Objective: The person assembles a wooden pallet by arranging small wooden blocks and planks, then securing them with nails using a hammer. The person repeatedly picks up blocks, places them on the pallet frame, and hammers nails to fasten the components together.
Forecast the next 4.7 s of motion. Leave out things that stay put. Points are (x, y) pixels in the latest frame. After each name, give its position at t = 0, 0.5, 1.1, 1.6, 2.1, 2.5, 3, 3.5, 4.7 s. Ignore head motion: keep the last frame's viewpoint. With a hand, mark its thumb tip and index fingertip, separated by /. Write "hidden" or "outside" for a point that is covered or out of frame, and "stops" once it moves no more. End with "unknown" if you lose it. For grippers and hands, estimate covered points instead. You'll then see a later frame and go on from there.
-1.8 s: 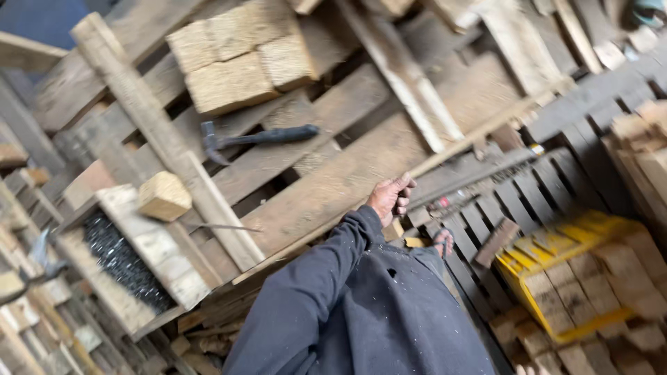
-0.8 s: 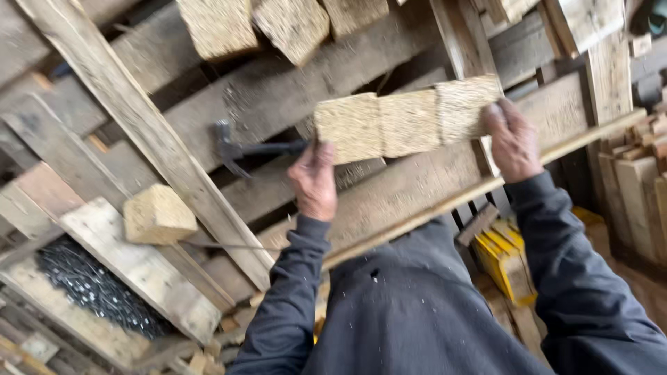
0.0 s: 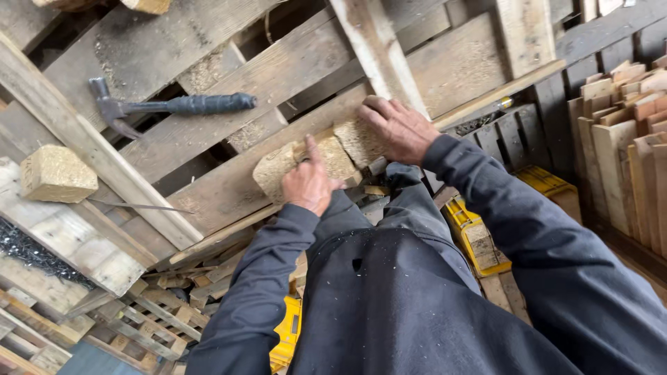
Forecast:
chipboard block with a dark stain: (362, 139) (469, 85) (477, 50) (468, 77) (466, 137) (455, 125) (432, 93) (438, 86) (475, 69)
left hand: (349, 185)/(303, 134) (341, 183)/(297, 133) (344, 176)/(298, 126) (354, 177)/(301, 125) (460, 180)/(432, 130) (450, 157)/(418, 120) (433, 116)/(401, 86) (455, 86)/(445, 39) (450, 58)/(420, 51)
right hand: (387, 145)/(358, 103) (493, 109)/(479, 72) (511, 68)/(488, 13) (464, 119)/(511, 48) (464, 178)/(525, 127) (481, 147)/(488, 108) (466, 160)/(465, 138) (425, 128)/(424, 119) (519, 70)/(512, 70)

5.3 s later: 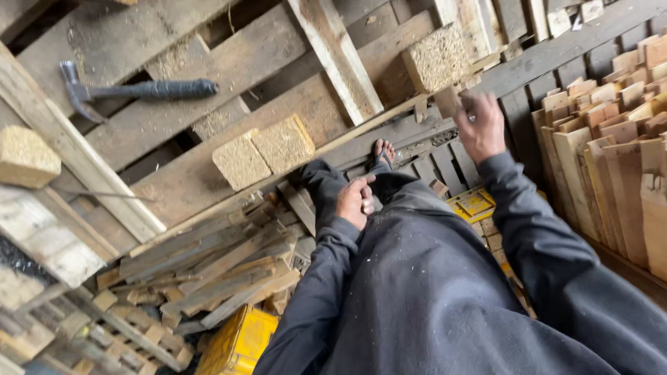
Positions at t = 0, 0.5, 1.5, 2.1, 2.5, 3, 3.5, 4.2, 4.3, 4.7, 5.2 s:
chipboard block: (241, 161) (241, 161) (241, 161) (241, 161) (241, 161) (241, 161) (241, 161) (244, 153) (245, 152) (226, 167) (230, 164)
chipboard block: (285, 144) (285, 144) (285, 144) (285, 144) (285, 144) (285, 144) (285, 144) (327, 116) (327, 115) (326, 115) (299, 114)
chipboard block with a dark stain: (437, 59) (435, 62) hidden (378, 80) (378, 80) (430, 71) (435, 50) stops
left hand: (363, 176)/(369, 176) (309, 123)/(313, 127) (299, 120)/(299, 114) (285, 126)/(285, 123) (289, 127)/(287, 124) (297, 123)/(296, 119) (273, 104)/(278, 109) (265, 180)/(213, 143) (269, 177)/(215, 132) (250, 191)/(195, 154) (231, 208)/(233, 203)
right hand: (450, 110)/(459, 95) (420, 81)/(454, 14) unknown

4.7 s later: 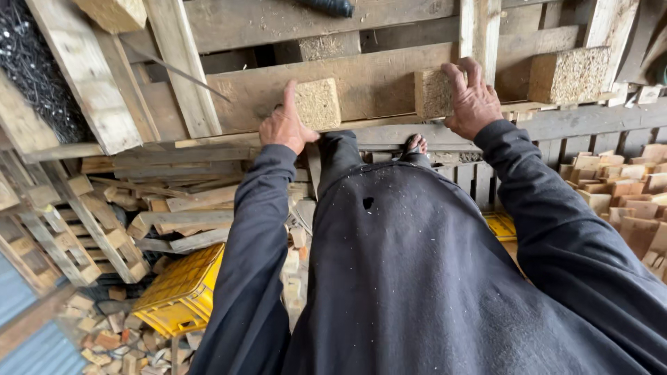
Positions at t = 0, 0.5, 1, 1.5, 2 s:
chipboard block: (316, 104) (320, 103) (331, 102) (312, 108) (308, 112)
chipboard block: (438, 94) (434, 81) stops
left hand: (318, 138)/(285, 79) (290, 147)/(288, 143) (307, 109)/(308, 107) (301, 104)/(296, 101) (279, 47)/(290, 53)
right hand: (450, 122)/(447, 65) (374, 122)/(373, 73) (360, 117)/(368, 110) (348, 123)/(352, 124) outside

